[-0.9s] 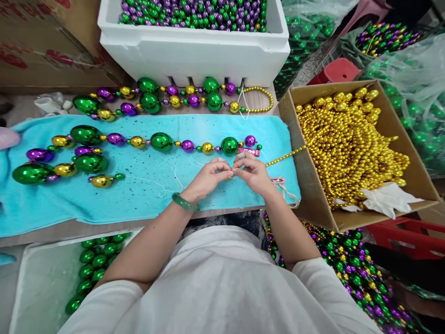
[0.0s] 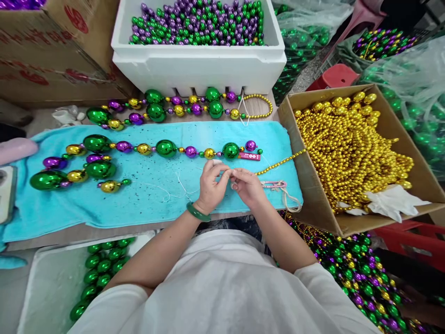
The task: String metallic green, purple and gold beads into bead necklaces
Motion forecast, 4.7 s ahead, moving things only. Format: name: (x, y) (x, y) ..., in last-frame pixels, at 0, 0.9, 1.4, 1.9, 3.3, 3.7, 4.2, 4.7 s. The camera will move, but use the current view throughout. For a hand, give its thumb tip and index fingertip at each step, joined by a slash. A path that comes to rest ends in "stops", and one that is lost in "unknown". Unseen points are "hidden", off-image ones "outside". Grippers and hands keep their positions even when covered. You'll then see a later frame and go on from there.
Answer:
small gold bead strand: (264, 171) (247, 176) (242, 171) (243, 176) (222, 178) (243, 180) (239, 184) (223, 192)
left hand: (231, 170)/(232, 173) (230, 174)/(228, 177) (210, 175)/(207, 176) (213, 184)/(209, 185) unknown
right hand: (232, 171)/(233, 173) (248, 163)/(247, 169) (277, 167)/(267, 164) (278, 166)/(275, 157) (279, 168)/(276, 170) (271, 172)/(265, 170) (278, 164)/(277, 165) (380, 138)/(379, 143)

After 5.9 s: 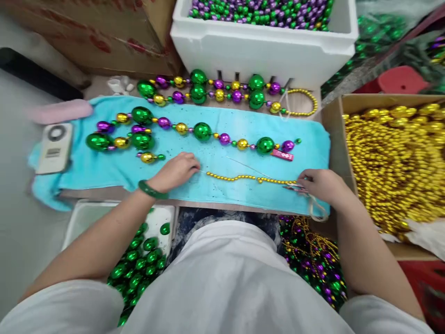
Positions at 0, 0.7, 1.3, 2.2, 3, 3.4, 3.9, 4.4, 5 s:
small gold bead strand: (249, 177) (242, 177) (245, 176) (247, 176) (247, 177) (241, 176) (240, 176) stops
left hand: (196, 170)/(197, 172) (180, 170)/(185, 168) (194, 175)/(197, 168) (207, 175)/(209, 174) (213, 176)/(215, 173) (216, 176)/(218, 175) (224, 176)/(226, 175) (234, 177)/(236, 177) (240, 178)/(241, 177)
right hand: (300, 180)/(299, 184) (290, 179)/(291, 183) stops

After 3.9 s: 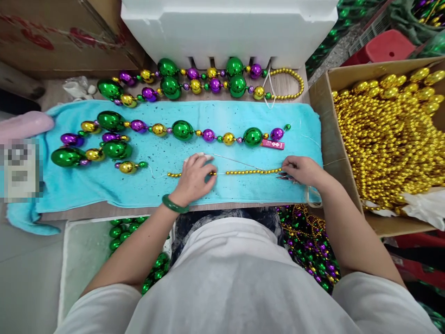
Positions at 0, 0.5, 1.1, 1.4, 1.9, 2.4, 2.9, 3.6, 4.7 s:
small gold bead strand: (231, 173) (227, 173) (229, 172) (226, 173) (226, 174) (224, 174) (224, 174) (226, 174) (210, 175)
left hand: (214, 176)/(216, 174) (225, 175)/(227, 174) (231, 175)/(233, 173) (241, 176)/(242, 171) (245, 177)/(245, 171) (245, 176)/(247, 173) (257, 175)/(256, 174) (276, 175)/(273, 169) (249, 161)/(245, 164)
right hand: (283, 168)/(284, 171) (284, 169)/(284, 172) (285, 168)/(283, 171) (285, 169)/(284, 171) (285, 169)/(283, 171) (286, 169)/(283, 172) (285, 169)/(283, 172) (285, 169)/(282, 171) (308, 161)/(301, 163)

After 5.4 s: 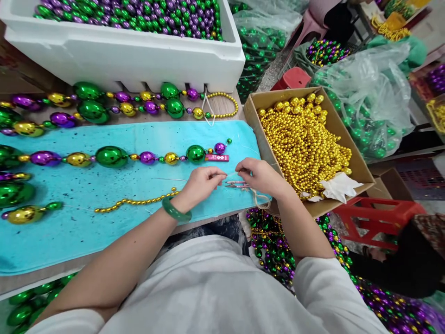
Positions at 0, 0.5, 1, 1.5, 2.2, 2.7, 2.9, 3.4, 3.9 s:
small gold bead strand: (143, 202) (139, 202) (142, 203) (144, 201) (143, 201) (142, 202) (141, 202) (141, 202) (158, 199)
small snips with cord loop: (238, 186) (238, 186) (242, 185) (236, 196) (222, 189) (220, 190) (220, 190) (233, 183) (237, 188)
left hand: (228, 177)/(228, 180) (192, 181)/(190, 185) (214, 181)/(211, 183) (211, 179)/(210, 167) (213, 181)/(216, 170) (217, 185)/(218, 182) (216, 185)/(216, 186) (206, 179)/(208, 163) (179, 159)/(178, 141)
right hand: (243, 173)/(236, 173) (308, 148)/(304, 146) (254, 181)/(253, 182) (239, 200)/(235, 195) (221, 183)/(215, 193) (219, 183)/(216, 194) (218, 184)/(217, 195) (228, 185)/(233, 184) (236, 141)/(229, 138)

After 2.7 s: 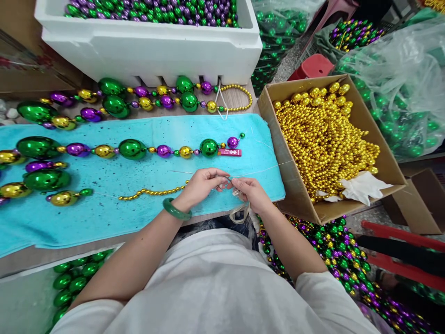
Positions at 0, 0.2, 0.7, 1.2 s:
small gold bead strand: (159, 193) (158, 193) (158, 193) (174, 191)
small snips with cord loop: (234, 185) (233, 184) (246, 178) (251, 184)
left hand: (229, 179)/(230, 177) (228, 180)/(228, 180) (218, 173)/(220, 157) (194, 152)/(193, 134)
right hand: (231, 178)/(228, 189) (230, 179)/(229, 189) (240, 180)/(245, 179) (249, 135)/(242, 132)

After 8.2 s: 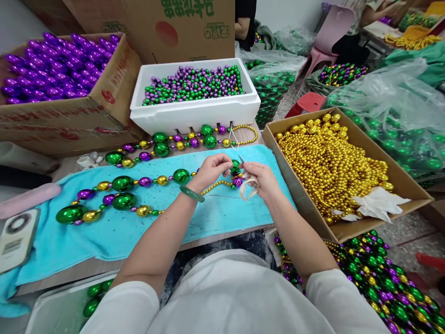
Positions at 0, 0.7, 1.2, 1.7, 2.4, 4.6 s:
small gold bead strand: (208, 189) (204, 192) (204, 192) (201, 193) (198, 195) (49, 178)
large green, purple and gold bead necklace: (123, 184) (122, 184) (124, 184) (123, 184) (115, 187) (145, 184)
small snips with cord loop: (245, 168) (264, 155) (248, 169) (267, 184) (270, 188) (270, 188)
left hand: (235, 165)/(232, 167) (227, 161)/(226, 164) (223, 162)/(221, 164) (218, 157)/(217, 159) (202, 162)/(203, 159) outside
right hand: (244, 163)/(242, 166) (252, 158)/(251, 157) (250, 170)/(243, 167) (268, 179)/(267, 173) (213, 167)/(214, 167) (179, 33)/(180, 35)

